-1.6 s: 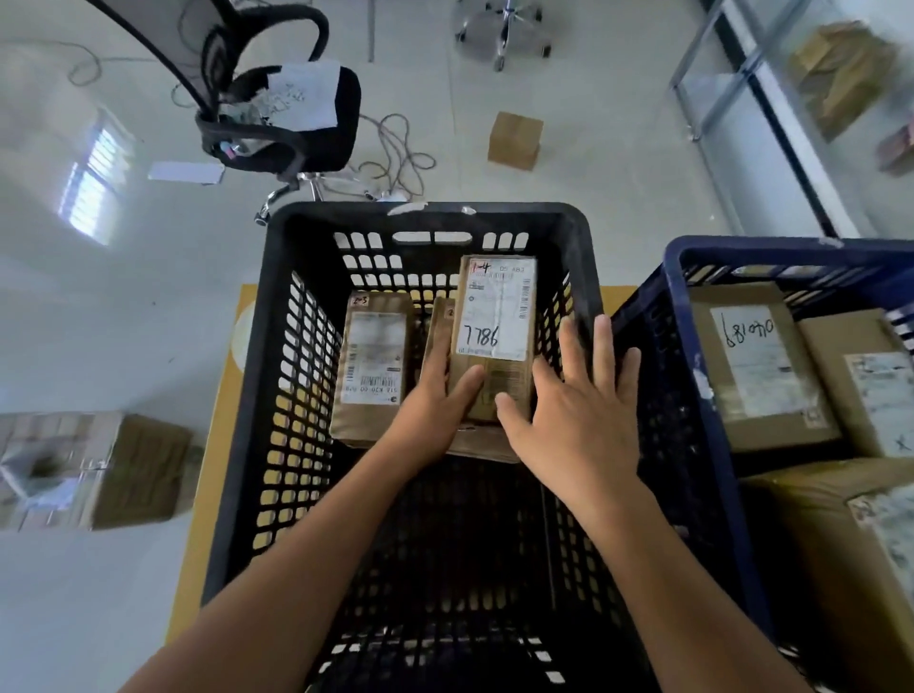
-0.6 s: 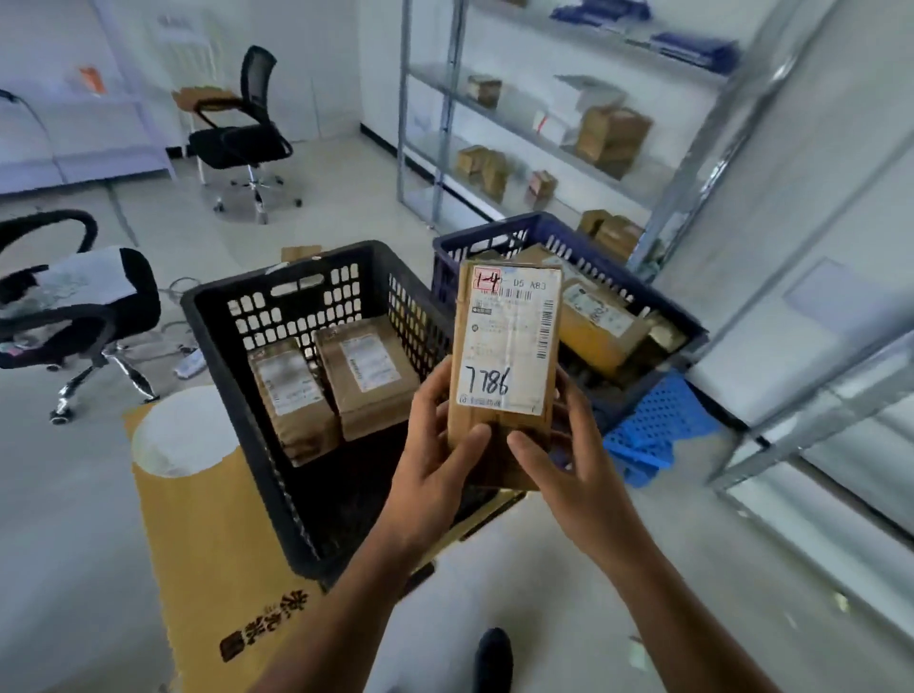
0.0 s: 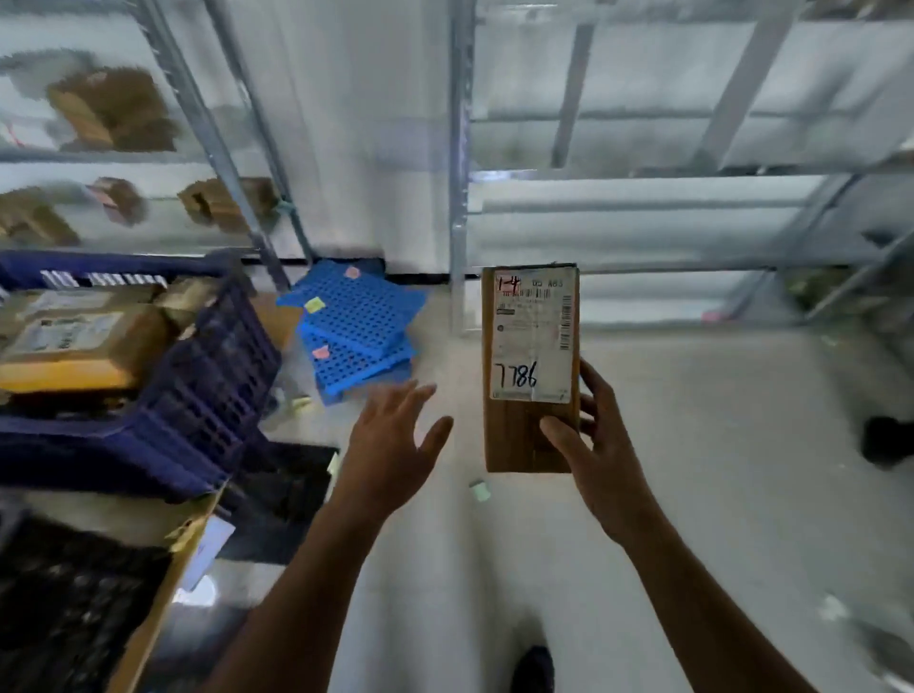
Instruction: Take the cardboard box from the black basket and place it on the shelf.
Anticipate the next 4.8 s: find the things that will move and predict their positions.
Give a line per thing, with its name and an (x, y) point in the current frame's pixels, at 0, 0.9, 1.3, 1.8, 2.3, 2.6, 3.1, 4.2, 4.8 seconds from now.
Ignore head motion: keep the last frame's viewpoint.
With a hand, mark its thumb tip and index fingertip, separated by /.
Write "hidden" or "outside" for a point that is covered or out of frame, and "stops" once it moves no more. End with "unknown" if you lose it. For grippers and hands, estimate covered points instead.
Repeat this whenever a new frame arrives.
tall cardboard box marked 7786: (531, 369) (876, 238) outside outside outside outside outside outside outside
left hand: (448, 419)/(430, 382) (806, 226)/(792, 215) (876, 220)/(865, 212) outside outside outside outside outside outside
right hand: (546, 419)/(574, 355) (885, 243)/outside outside outside outside outside outside outside outside

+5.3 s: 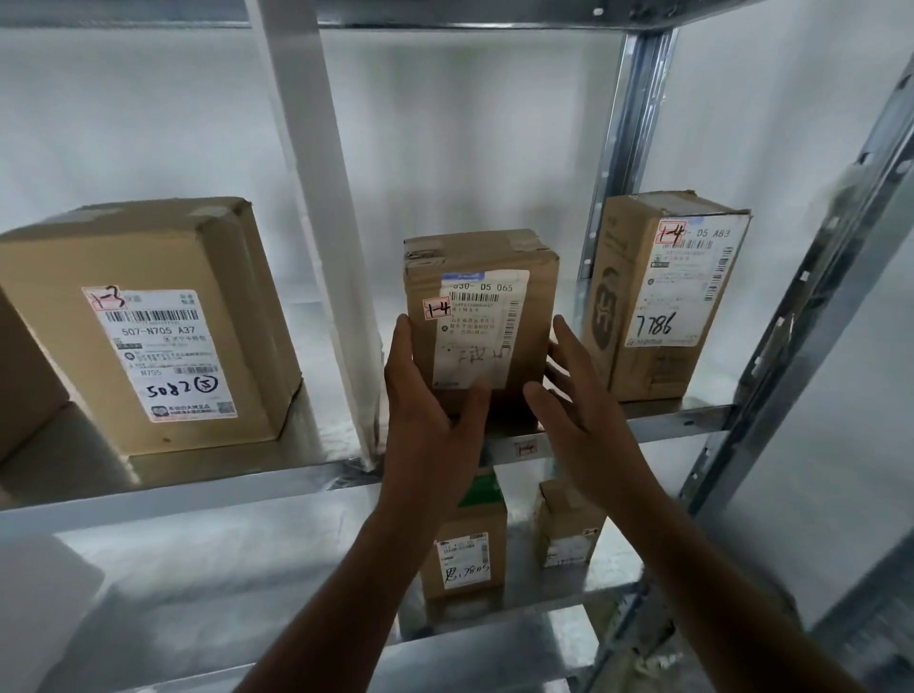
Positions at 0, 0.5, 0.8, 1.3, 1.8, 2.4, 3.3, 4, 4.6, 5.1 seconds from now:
left hand: (481, 377)/(410, 314) (412, 665)/(368, 590) outside unknown
right hand: (523, 381)/(552, 316) (470, 644)/(460, 565) outside unknown

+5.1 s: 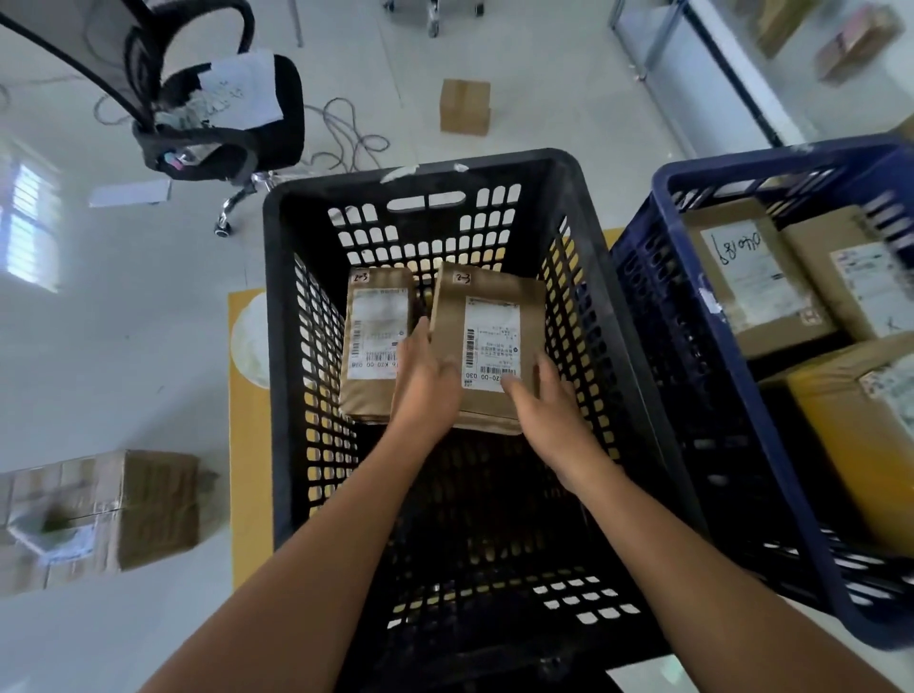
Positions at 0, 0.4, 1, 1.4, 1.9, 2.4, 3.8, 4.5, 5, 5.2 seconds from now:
wide cardboard box with 2-3 sticker: (487, 346) (470, 356) outside hidden hidden hidden hidden hidden hidden hidden
left hand: (449, 358)/(423, 312) (428, 380)/(402, 335) outside unknown
right hand: (501, 369)/(537, 343) (485, 379)/(516, 341) outside unknown

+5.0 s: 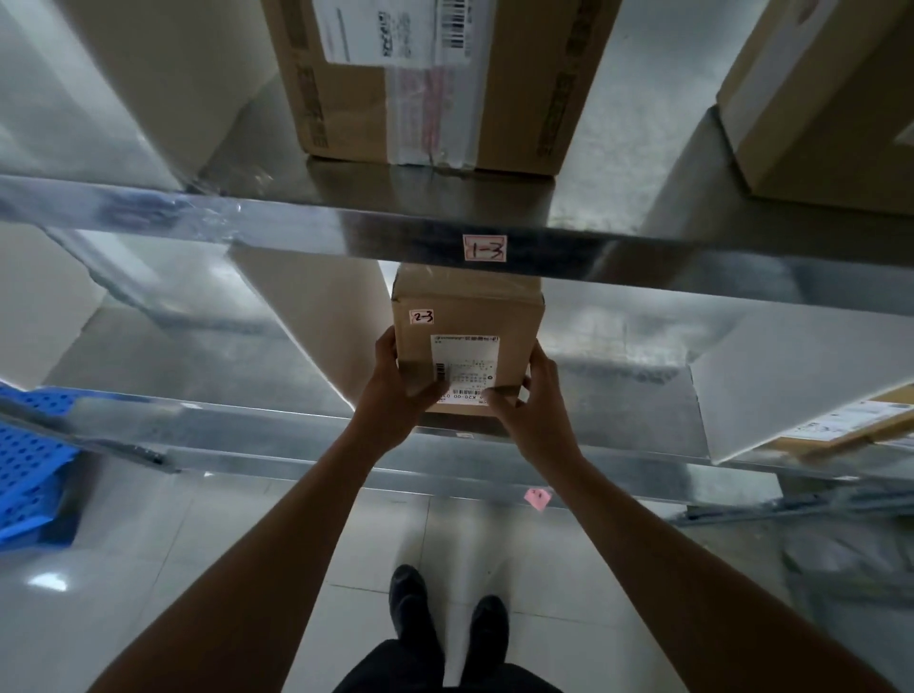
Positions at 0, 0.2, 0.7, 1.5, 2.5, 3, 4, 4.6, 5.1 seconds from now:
left hand: (449, 383)/(406, 331) (443, 390)/(403, 336) (445, 395)/(411, 341) (395, 529)/(359, 501) unknown
right hand: (483, 385)/(519, 335) (479, 392)/(511, 343) (484, 395)/(521, 354) (443, 503)/(443, 460) unknown

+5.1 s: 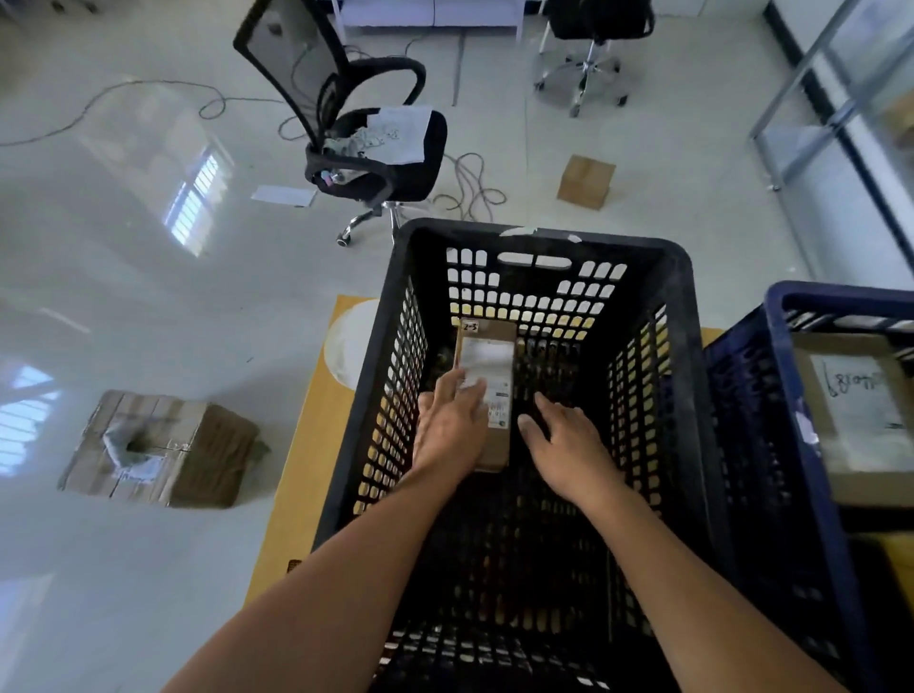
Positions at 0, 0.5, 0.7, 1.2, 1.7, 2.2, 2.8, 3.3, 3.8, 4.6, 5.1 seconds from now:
narrow cardboard box with 2-3 sticker: (484, 389) (487, 403) (513, 387) outside hidden hidden hidden hidden hidden hidden hidden
left hand: (484, 401)/(483, 377) (484, 424)/(454, 395) (494, 416)/(466, 378) outside/(596, 610) unknown
right hand: (521, 414)/(536, 391) (502, 425)/(520, 393) (528, 426)/(554, 385) outside unknown

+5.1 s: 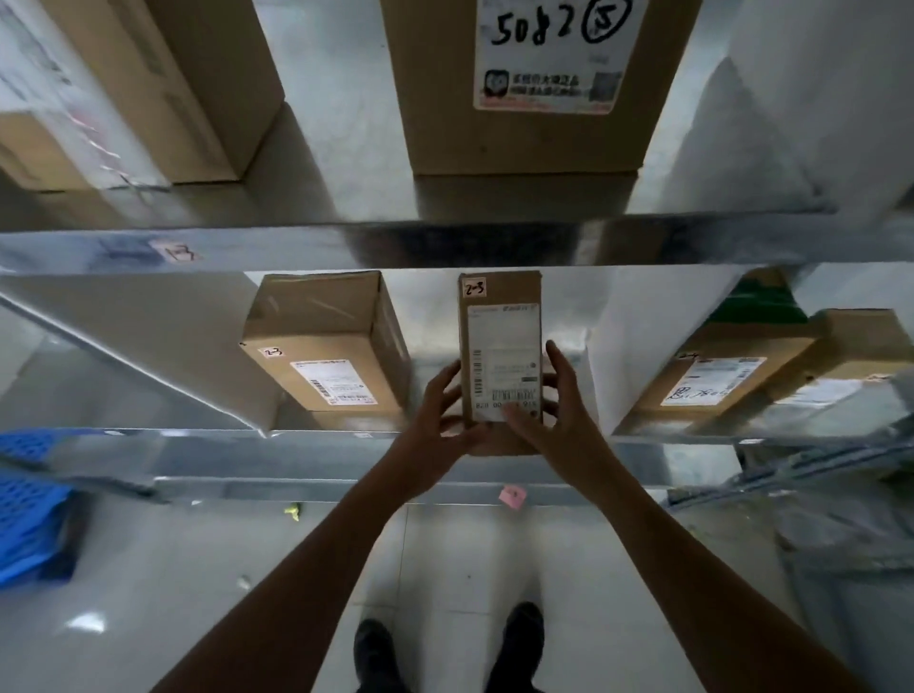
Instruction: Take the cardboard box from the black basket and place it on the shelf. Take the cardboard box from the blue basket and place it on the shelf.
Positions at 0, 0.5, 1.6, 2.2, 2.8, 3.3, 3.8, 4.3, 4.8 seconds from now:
narrow cardboard box with 2-3 sticker: (503, 361) (501, 343) (506, 337) (506, 337) (506, 337) hidden hidden hidden hidden
left hand: (485, 432)/(465, 361) (492, 406)/(458, 348) (403, 363)/(365, 317) (390, 354)/(353, 308) (233, 553)/(200, 490) outside outside unknown
right hand: (501, 405)/(539, 344) (493, 393)/(537, 336) (486, 361)/(535, 296) (491, 357)/(533, 301) (254, 547)/(296, 456) outside outside outside unknown

